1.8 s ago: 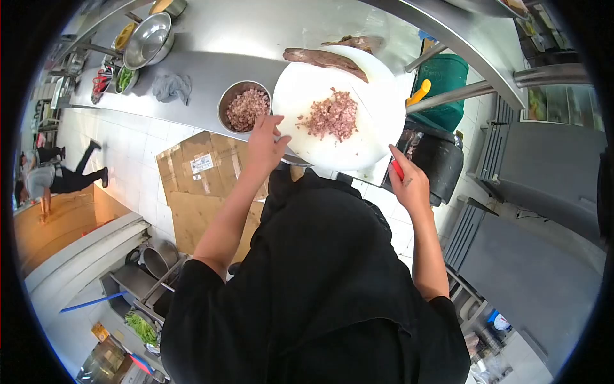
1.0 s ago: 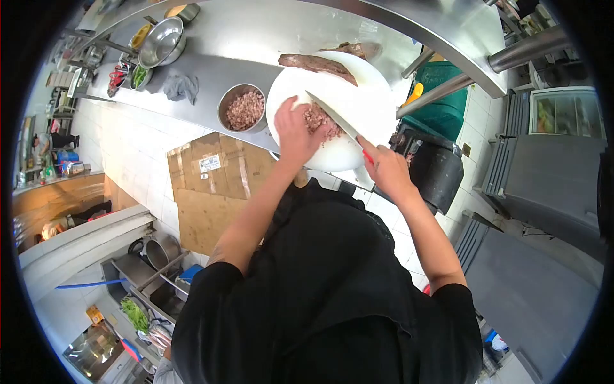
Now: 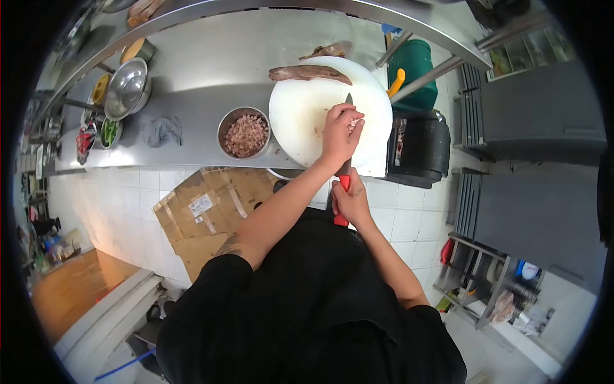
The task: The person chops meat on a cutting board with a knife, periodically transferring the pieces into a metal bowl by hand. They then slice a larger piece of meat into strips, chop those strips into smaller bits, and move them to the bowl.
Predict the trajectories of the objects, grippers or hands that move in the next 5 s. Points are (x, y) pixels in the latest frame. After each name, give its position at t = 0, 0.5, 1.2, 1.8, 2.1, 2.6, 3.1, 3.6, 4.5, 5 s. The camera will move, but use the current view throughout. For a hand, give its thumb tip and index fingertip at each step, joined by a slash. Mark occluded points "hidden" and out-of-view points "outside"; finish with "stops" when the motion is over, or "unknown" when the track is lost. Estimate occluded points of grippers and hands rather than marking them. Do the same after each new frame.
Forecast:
red-handled chef's knife: (345, 165) (290, 167) (351, 161) (338, 166) (284, 170) (383, 159) (390, 143) (368, 133) (368, 135) (380, 155)
long piece of meat: (309, 73) (309, 73) (309, 73) (309, 73) (309, 73) (309, 73) (317, 103) (311, 128) stops
left hand: (361, 123)/(361, 117) (252, 112)/(247, 114) (318, 108)/(314, 94) (339, 126)/(326, 106) (257, 114)/(252, 94) (303, 96)/(302, 63) (312, 114)/(317, 94) (337, 135)/(342, 122) (341, 136)/(343, 131) (339, 136)/(343, 132)
right hand: (333, 182)/(337, 179) (297, 189)/(296, 178) (362, 191)/(365, 172) (336, 183)/(334, 185) (287, 187)/(289, 188) (378, 181)/(377, 181) (395, 165)/(397, 165) (387, 158)/(385, 146) (388, 158)/(393, 153) (404, 184)/(413, 180)

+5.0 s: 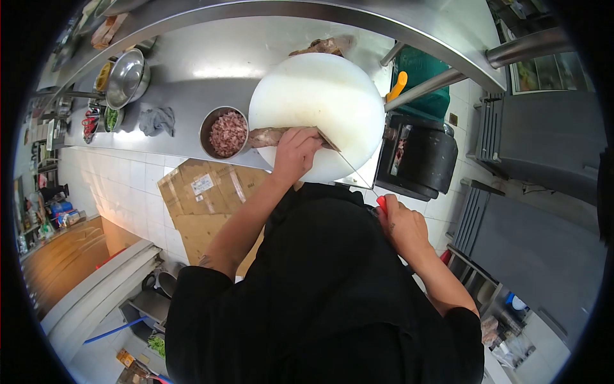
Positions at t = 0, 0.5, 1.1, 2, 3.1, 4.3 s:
red-handled chef's knife: (357, 173) (346, 158) stops
right hand: (378, 209)/(389, 205) (366, 188)/(378, 188) (368, 192)/(379, 190) stops

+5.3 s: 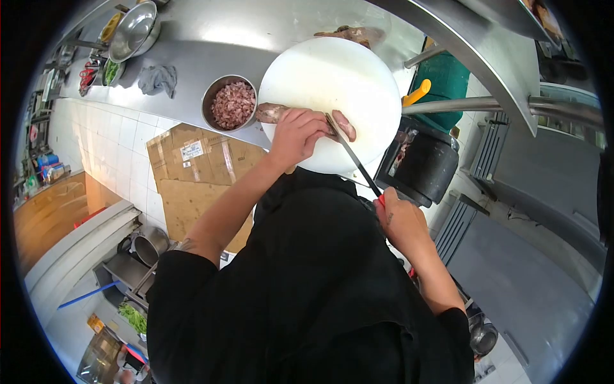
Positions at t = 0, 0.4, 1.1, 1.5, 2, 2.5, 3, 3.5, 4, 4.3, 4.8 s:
red-handled chef's knife: (359, 164) (356, 163) (357, 158) (358, 166) (345, 149) (344, 150) (354, 159) (350, 154) (345, 153) (342, 147) (350, 154)
right hand: (376, 199)/(387, 201) (367, 194)/(379, 193) (374, 198)/(384, 193) (375, 202)/(386, 200) (356, 178)/(367, 176) (358, 180)/(368, 179) (371, 198)/(383, 195) (365, 186)/(376, 186) (360, 186)/(372, 186) (355, 179)/(365, 178) (369, 193)/(379, 190)

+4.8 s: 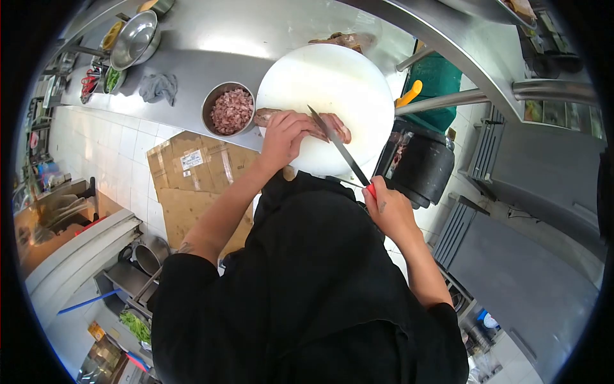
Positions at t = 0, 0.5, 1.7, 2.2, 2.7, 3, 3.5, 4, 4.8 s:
red-handled chef's knife: (345, 155) (348, 162) (339, 151) (340, 152) (331, 147) (330, 146) (340, 148) (342, 159) (330, 147)
right hand: (365, 191)/(375, 188) (367, 198)/(379, 194) (355, 183)/(366, 182) (356, 183)/(368, 180) (348, 177)/(359, 175) (344, 174)/(355, 174) (357, 184)/(364, 179) (363, 195)/(373, 191) (346, 176)/(358, 174)

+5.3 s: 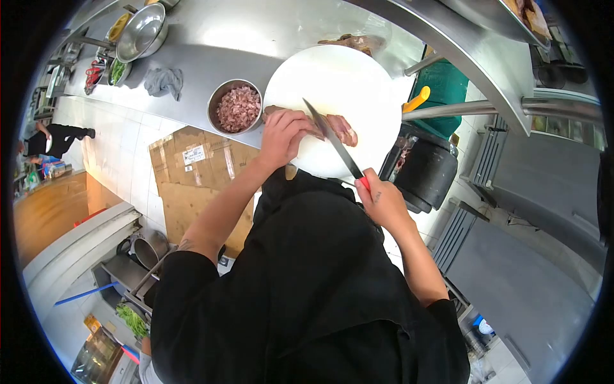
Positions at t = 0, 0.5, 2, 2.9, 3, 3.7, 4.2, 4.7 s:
red-handled chef's knife: (342, 150) (352, 149) (343, 157) (339, 152) (343, 157) (332, 150) (347, 147) (385, 146)
long piece of meat: (282, 117) (282, 117) (281, 118) (279, 116) (279, 116) (281, 117) (291, 130) (324, 60)
left hand: (304, 132)/(307, 126) (305, 132)/(308, 125) (302, 137)/(306, 132) (298, 133)/(308, 132) (298, 133)/(307, 132) (301, 134)/(302, 125) (292, 141)/(292, 120) (326, 69)/(326, 51)
right hand: (356, 183)/(366, 181) (366, 186)/(374, 183) (361, 194)/(370, 189) (359, 185)/(370, 184) (361, 188)/(371, 187) (345, 182)/(355, 180) (358, 181)/(365, 183) (384, 173)/(388, 176)

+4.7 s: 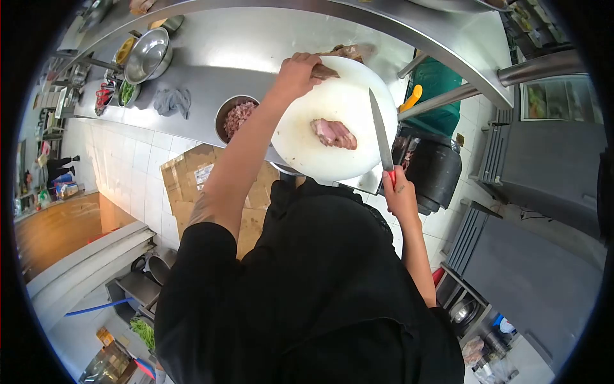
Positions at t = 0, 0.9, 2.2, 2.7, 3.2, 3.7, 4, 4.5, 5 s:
stack of meat slices: (334, 133) (334, 133) (334, 133) (341, 135) (342, 135) (346, 139) (348, 139) (350, 137) (339, 147)
small pink meat slice: hidden (315, 129) (294, 101) stops
small pink meat slice: hidden hidden hidden (325, 130) (299, 125) (276, 121) stops
left hand: (321, 79)/(319, 62) (312, 129)/(317, 118) (294, 101)/(289, 95) (321, 137)/(332, 128) (301, 121)/(303, 113) (337, 136)/(349, 128) (339, 144)/(355, 131) (341, 142)/(357, 131) (334, 149)/(347, 143)

